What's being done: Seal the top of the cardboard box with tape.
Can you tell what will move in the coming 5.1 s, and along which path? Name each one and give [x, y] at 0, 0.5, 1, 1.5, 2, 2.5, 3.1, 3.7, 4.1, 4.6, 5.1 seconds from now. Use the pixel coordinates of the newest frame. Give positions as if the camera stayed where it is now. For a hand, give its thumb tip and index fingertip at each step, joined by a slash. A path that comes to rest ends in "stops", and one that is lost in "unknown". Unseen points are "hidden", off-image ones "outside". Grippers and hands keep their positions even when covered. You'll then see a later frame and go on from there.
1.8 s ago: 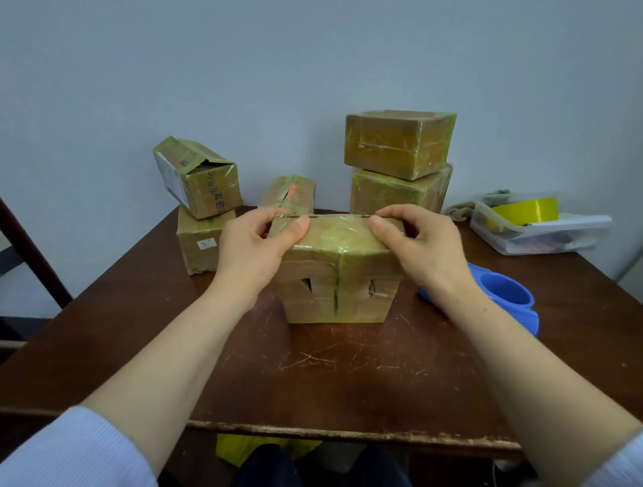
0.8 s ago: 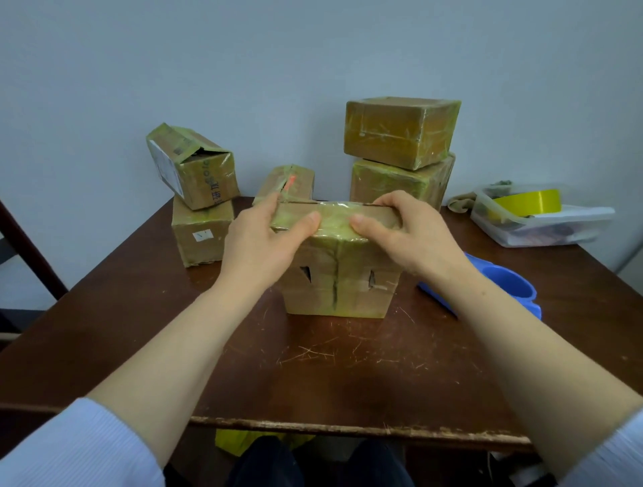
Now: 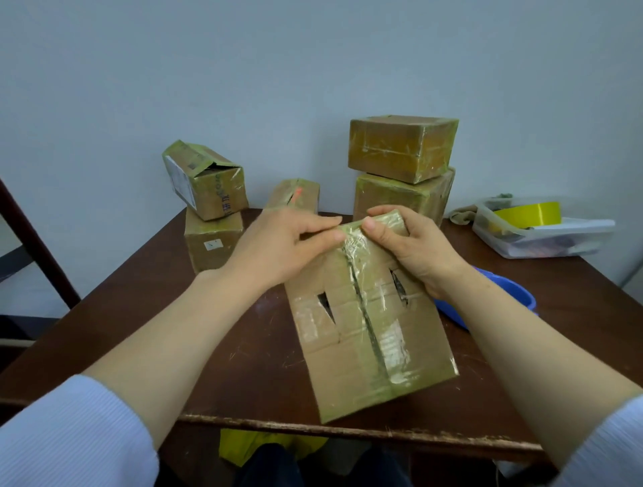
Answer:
flat cardboard box with two slits: [367, 316] [357, 347] [344, 363] [350, 365] [362, 375] [359, 370] [366, 369] [362, 362] [356, 328] [347, 233] [425, 86]
left hand: [348, 229]/[340, 211] [324, 269]/[322, 276] [297, 294]/[297, 288] [312, 292]/[310, 285] [327, 297]/[326, 297] [280, 307]/[277, 304] [336, 325]/[324, 281] [320, 312]/[296, 324] [298, 304]/[291, 311] [282, 223]/[277, 214] [370, 91]/[380, 75]
right hand: [363, 221]/[365, 214] [325, 257]/[342, 257] [307, 325]/[300, 296] [361, 358]/[356, 336] [325, 291]/[328, 297] [328, 285]/[331, 287] [343, 280]/[353, 295] [391, 332]/[432, 342] [416, 309]/[414, 314] [410, 237]/[421, 229] [502, 90]/[503, 102]

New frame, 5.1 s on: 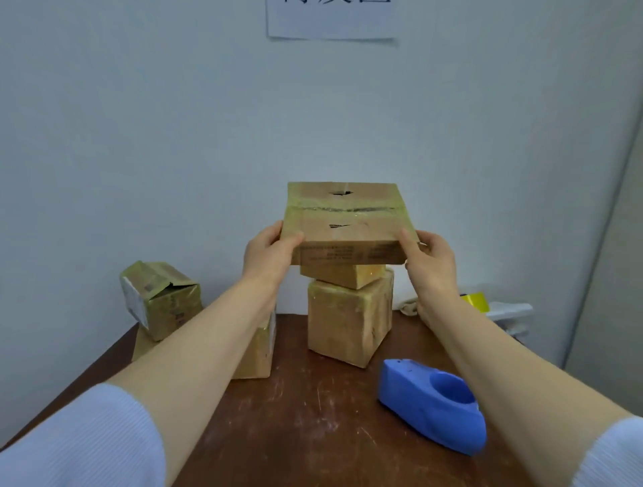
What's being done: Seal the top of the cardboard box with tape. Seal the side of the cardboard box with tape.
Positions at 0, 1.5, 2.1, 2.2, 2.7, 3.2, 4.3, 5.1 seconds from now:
small cardboard box with orange stripe: [257, 346] [253, 330] [254, 336] [260, 346] [272, 385] [284, 426] stops
blue tape dispenser with clear tape roll: [433, 404] [433, 404] [433, 404] [433, 404] [433, 404] [433, 404] [426, 356] [374, 329]
left hand: [301, 232]/[307, 223] [260, 292]/[261, 276] [232, 343]/[238, 318] [240, 359]/[252, 332] [228, 365]/[236, 338] [323, 422]/[312, 359] [308, 331]/[317, 334] [400, 373]/[355, 326]
right hand: [401, 227]/[406, 231] [304, 298]/[290, 283] [271, 330]/[269, 312] [272, 332]/[275, 317] [283, 409]/[300, 343] [349, 399]/[334, 343] [412, 354]/[420, 361] [391, 309]/[376, 331]

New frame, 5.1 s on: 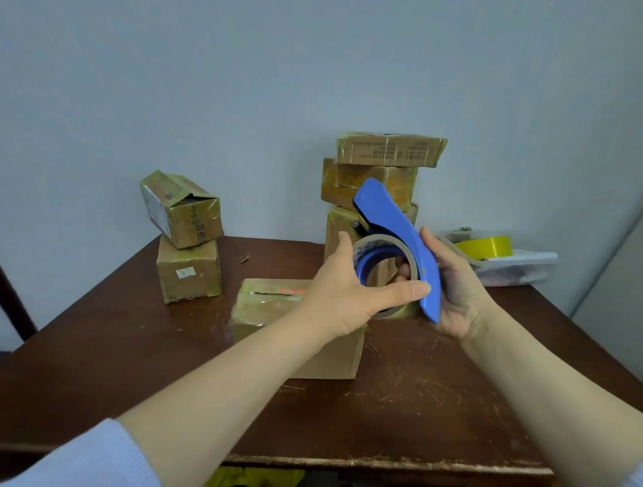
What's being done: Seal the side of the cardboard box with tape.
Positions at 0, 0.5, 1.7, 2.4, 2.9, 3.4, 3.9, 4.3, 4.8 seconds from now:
blue tape dispenser with clear tape roll: [398, 251] [389, 257] [382, 274] [381, 263] [384, 272] [401, 265] [375, 269] [371, 277] [370, 279]
left hand: [425, 288]/[379, 244] [408, 318]/[375, 242] [318, 263]/[320, 264] [317, 251]/[315, 252] [257, 233]/[255, 239] [220, 250]/[221, 257] [205, 281]/[207, 288] [224, 312]/[226, 321] [244, 275]/[251, 292]
right hand: [422, 228]/[405, 247] [425, 244]/[381, 261] [429, 302]/[383, 288] [421, 271]/[382, 277] [414, 289]/[387, 292] [425, 272]/[405, 280] [377, 273]/[376, 279] [368, 284]/[372, 289] [366, 283]/[370, 291]

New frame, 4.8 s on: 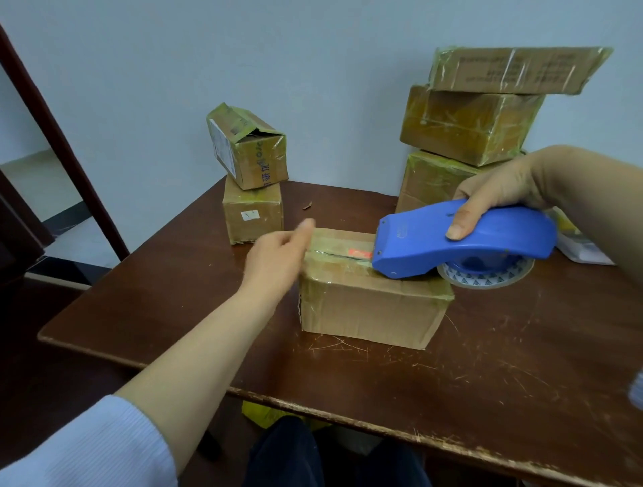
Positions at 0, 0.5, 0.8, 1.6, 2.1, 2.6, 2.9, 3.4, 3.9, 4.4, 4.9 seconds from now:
small cardboard box with orange stripe: [373, 289] [378, 289] [374, 286] [373, 281] [376, 278] [374, 277] [380, 278] [367, 275] [366, 272] [368, 274] [378, 277]
blue tape dispenser with clear tape roll: [465, 242] [489, 246] [472, 250] [585, 289] [577, 307] [586, 333] [619, 361] [547, 299] [566, 271] [501, 295] [501, 295]
left hand: [313, 223]/[318, 243] [368, 241]/[360, 215] [366, 240]/[366, 215] [363, 233]/[369, 214] [408, 240]/[402, 212] [424, 250]/[422, 223] [447, 270]/[422, 226] [434, 282]/[418, 226] [434, 283]/[420, 222] [443, 249]/[420, 212] [336, 237]/[322, 219]
right hand: [477, 248]/[466, 257] [441, 215]/[409, 205] [474, 280]/[408, 208] [547, 316]/[493, 234] [545, 350]/[488, 252] [586, 399]/[527, 284] [571, 395]/[504, 297] [505, 303]/[454, 280] [491, 285]/[499, 246] [456, 288]/[463, 253] [423, 278]/[407, 235]

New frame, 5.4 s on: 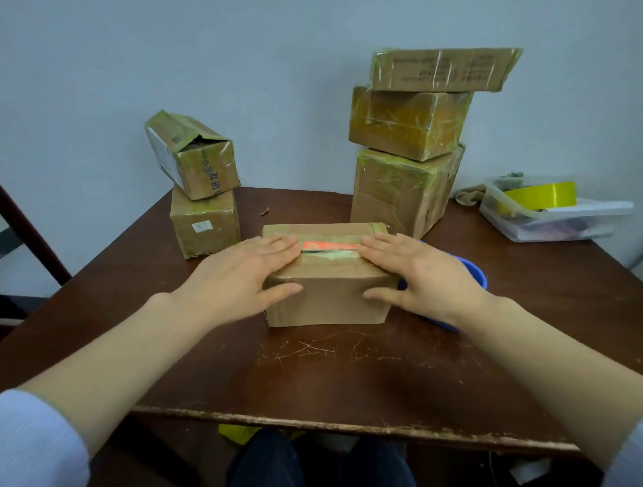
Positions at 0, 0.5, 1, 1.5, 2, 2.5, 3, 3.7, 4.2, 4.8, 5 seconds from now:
small cardboard box with orange stripe: [328, 274] [323, 270] [325, 269] [327, 271] [328, 271] [326, 274] [299, 254] [250, 261] [256, 258] [310, 272] [315, 277]
left hand: [311, 286]/[309, 232] [297, 291]/[300, 246] [305, 284]/[313, 240] [291, 231]/[281, 245] [323, 275]/[321, 233] [328, 278]/[331, 230] [331, 284]/[307, 188] [309, 276]/[291, 159] [313, 202]/[297, 161] [298, 258]/[300, 223] [278, 278]/[252, 230]
right hand: [362, 290]/[359, 243] [353, 284]/[356, 249] [352, 291]/[352, 240] [360, 229]/[381, 247] [335, 268]/[332, 232] [333, 278]/[328, 231] [326, 258]/[333, 227] [297, 262]/[303, 213] [300, 270]/[312, 240] [355, 278]/[372, 265] [357, 284]/[375, 265]

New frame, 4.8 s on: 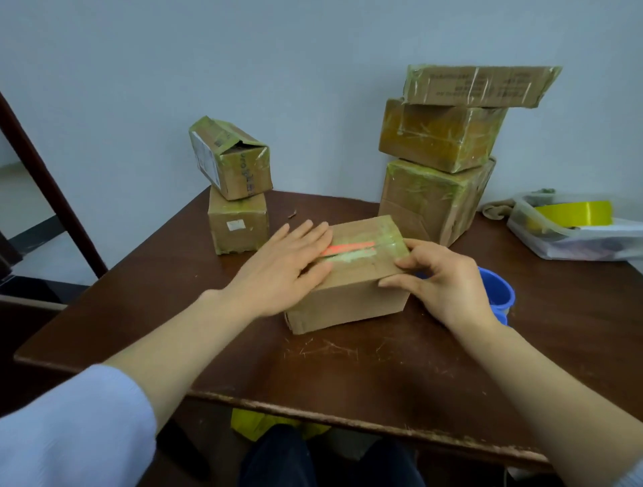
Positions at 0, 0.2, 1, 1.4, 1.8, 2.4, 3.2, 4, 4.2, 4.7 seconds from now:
small cardboard box with orange stripe: [345, 273] [346, 279] [335, 272] [340, 271] [341, 272] [337, 302] [349, 306] stops
blue tape dispenser with clear tape roll: [484, 296] [484, 296] [484, 296] [484, 296] [464, 293] [482, 288] [550, 269] [634, 302] [613, 291] [592, 285]
left hand: [330, 260]/[332, 227] [311, 277]/[287, 231] [319, 279]/[317, 224] [320, 281]/[317, 235] [359, 276]/[348, 222] [371, 280]/[346, 233] [427, 199]/[429, 219] [391, 229]/[407, 222] [383, 224]/[397, 216] [370, 202]/[373, 209]
right hand: [384, 283]/[400, 272] [385, 289]/[403, 272] [319, 284]/[312, 231] [390, 277]/[400, 235] [429, 301]/[480, 285] [442, 279]/[476, 295] [531, 238]/[506, 249] [560, 297]/[465, 288] [488, 255]/[459, 278] [497, 277]/[470, 298]

